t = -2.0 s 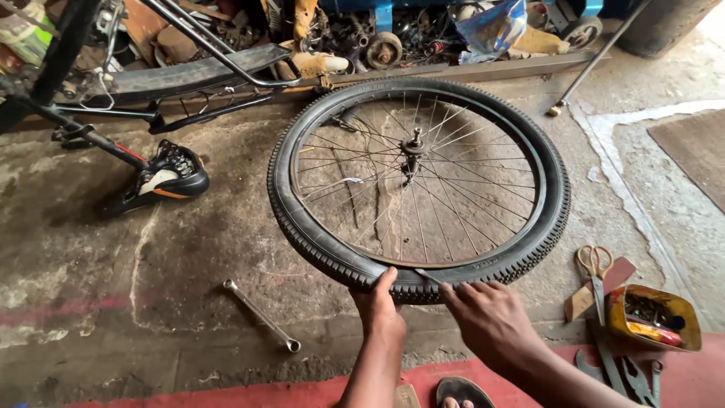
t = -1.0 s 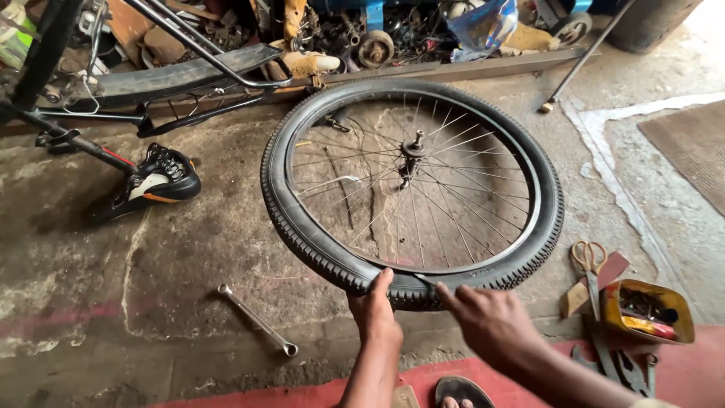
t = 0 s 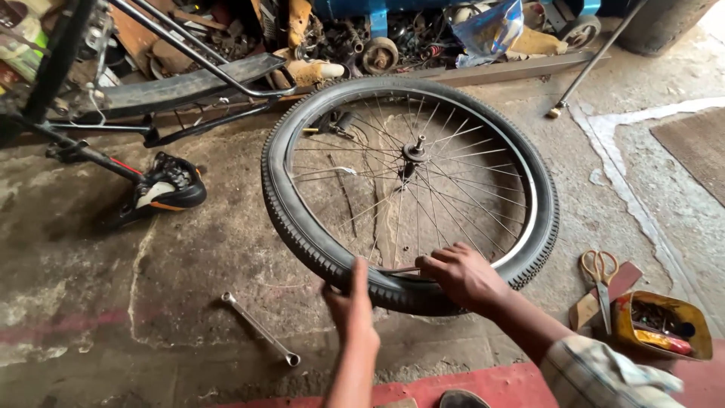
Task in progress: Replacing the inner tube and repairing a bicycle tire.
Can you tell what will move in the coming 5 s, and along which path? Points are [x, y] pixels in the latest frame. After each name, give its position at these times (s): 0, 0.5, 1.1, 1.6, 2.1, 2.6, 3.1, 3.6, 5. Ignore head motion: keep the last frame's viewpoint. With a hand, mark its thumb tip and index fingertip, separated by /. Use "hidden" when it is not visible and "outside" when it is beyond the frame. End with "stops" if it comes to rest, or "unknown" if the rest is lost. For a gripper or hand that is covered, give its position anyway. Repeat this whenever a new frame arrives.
metal tire lever: [403, 270] [440, 295] [425, 271] [401, 282] [444, 281] [450, 290] [421, 252] [438, 242] [483, 213]
left hand: [368, 264]/[339, 275] [388, 273]/[352, 282] [396, 287]/[362, 272] [345, 260]/[330, 270] [405, 287]/[370, 278] [402, 293]/[366, 273] [370, 283]/[342, 287] [310, 234]/[280, 239] [316, 257]/[314, 272]
right hand: [430, 274]/[425, 265] [462, 306]/[449, 293] [411, 239]/[420, 238] [419, 282]/[427, 280] [472, 293]/[475, 290] [464, 294]/[462, 289] [407, 220]/[417, 213] [433, 231]/[417, 235] [475, 233]/[464, 229]

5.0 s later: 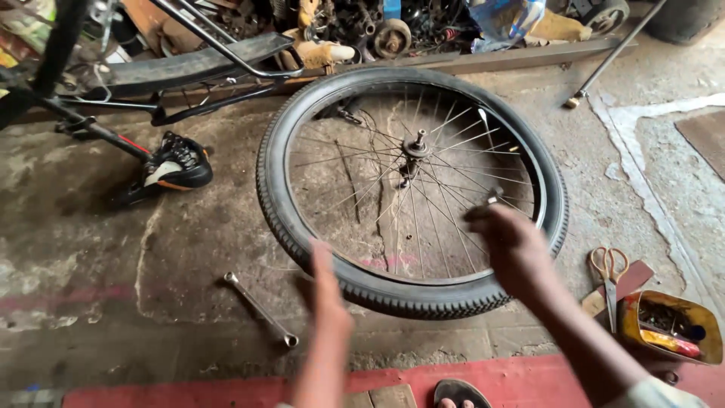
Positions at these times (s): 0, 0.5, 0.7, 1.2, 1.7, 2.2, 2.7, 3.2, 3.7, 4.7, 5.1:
bicycle wheel with black tire: [412, 181] [413, 182] [418, 184] [423, 183] [435, 174] [441, 179] [433, 177] [430, 173] [429, 181] [419, 182] [414, 185]
metal tire lever: [491, 206] [399, 292] [415, 276] [404, 237] [444, 212] [441, 220] [476, 223] hidden hidden hidden [573, 398]
left hand: [319, 244]/[318, 258] [378, 278]/[364, 268] [386, 283]/[373, 271] [366, 257]/[325, 273] [294, 206]/[273, 224] [312, 206]/[292, 225] [362, 239]/[294, 234] [429, 301]/[415, 253] [400, 286]/[406, 261] [422, 240]/[424, 213] [440, 267]/[440, 239]
right hand: [481, 226]/[470, 221] [413, 348]/[407, 336] [426, 275]/[416, 272] [409, 213]/[399, 227] [438, 207]/[431, 224] [438, 212]/[438, 229] [490, 202]/[475, 212] [523, 265]/[533, 249] [448, 315]/[431, 255] [475, 311]/[455, 280] [482, 324]/[443, 287]

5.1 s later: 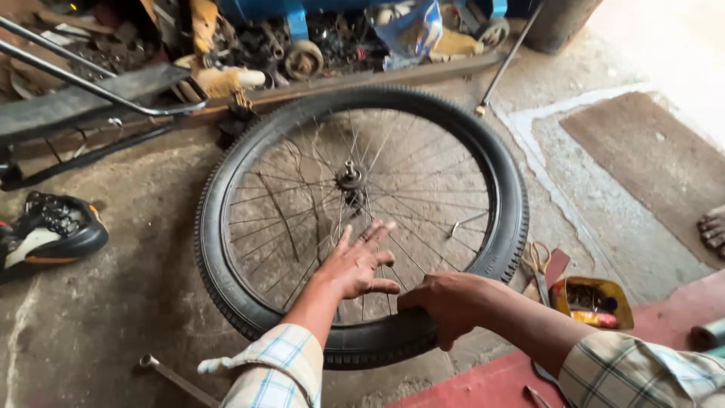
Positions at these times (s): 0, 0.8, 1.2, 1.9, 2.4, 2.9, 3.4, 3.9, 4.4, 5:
bicycle wheel with black tire: [359, 212] [352, 203] [361, 205] [361, 199] [362, 207] [358, 200] [359, 198] [356, 197] [357, 200] [351, 198]
black rubber inner tube: hidden hidden hidden hidden hidden [407, 316] [465, 260] [432, 308] [412, 196] [432, 194]
left hand: [398, 294]/[392, 263] [394, 298]/[386, 274] [398, 304]/[390, 278] [399, 300]/[391, 273] [401, 296]/[394, 270] [400, 293]/[396, 267] [397, 299]/[399, 264] [400, 301]/[401, 265] [392, 290]/[398, 255] [409, 303]/[393, 245]
right hand: [450, 348]/[405, 316] [439, 364]/[414, 343] [433, 375]/[419, 352] [413, 340]/[412, 334] [400, 318]/[417, 317] [401, 311]/[409, 315] [399, 287]/[395, 278] [470, 267]/[466, 260] [398, 289]/[376, 278] [432, 146]/[431, 141]

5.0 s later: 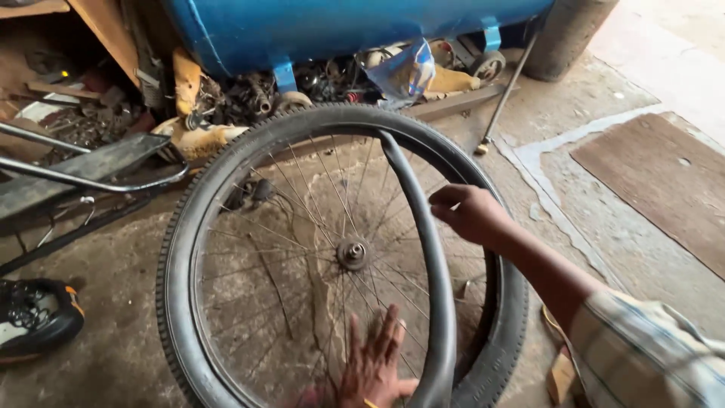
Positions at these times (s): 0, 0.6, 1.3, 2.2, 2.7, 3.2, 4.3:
bicycle wheel with black tire: [346, 267] [353, 272] [358, 274] [355, 267] [349, 277] [362, 330] [388, 267]
black rubber inner tube: [436, 266] [430, 244] [432, 250] [353, 286] [353, 256] [353, 153] [427, 176]
left hand: [421, 392]/[397, 321] [417, 375]/[413, 337] [419, 398]/[419, 339] [414, 396]/[414, 338] [403, 354]/[405, 328] [302, 382]/[293, 344] outside/[325, 394]
right hand: [431, 213]/[430, 204] [392, 164]/[397, 154] [544, 288]/[543, 269] [407, 278]/[394, 280] unknown

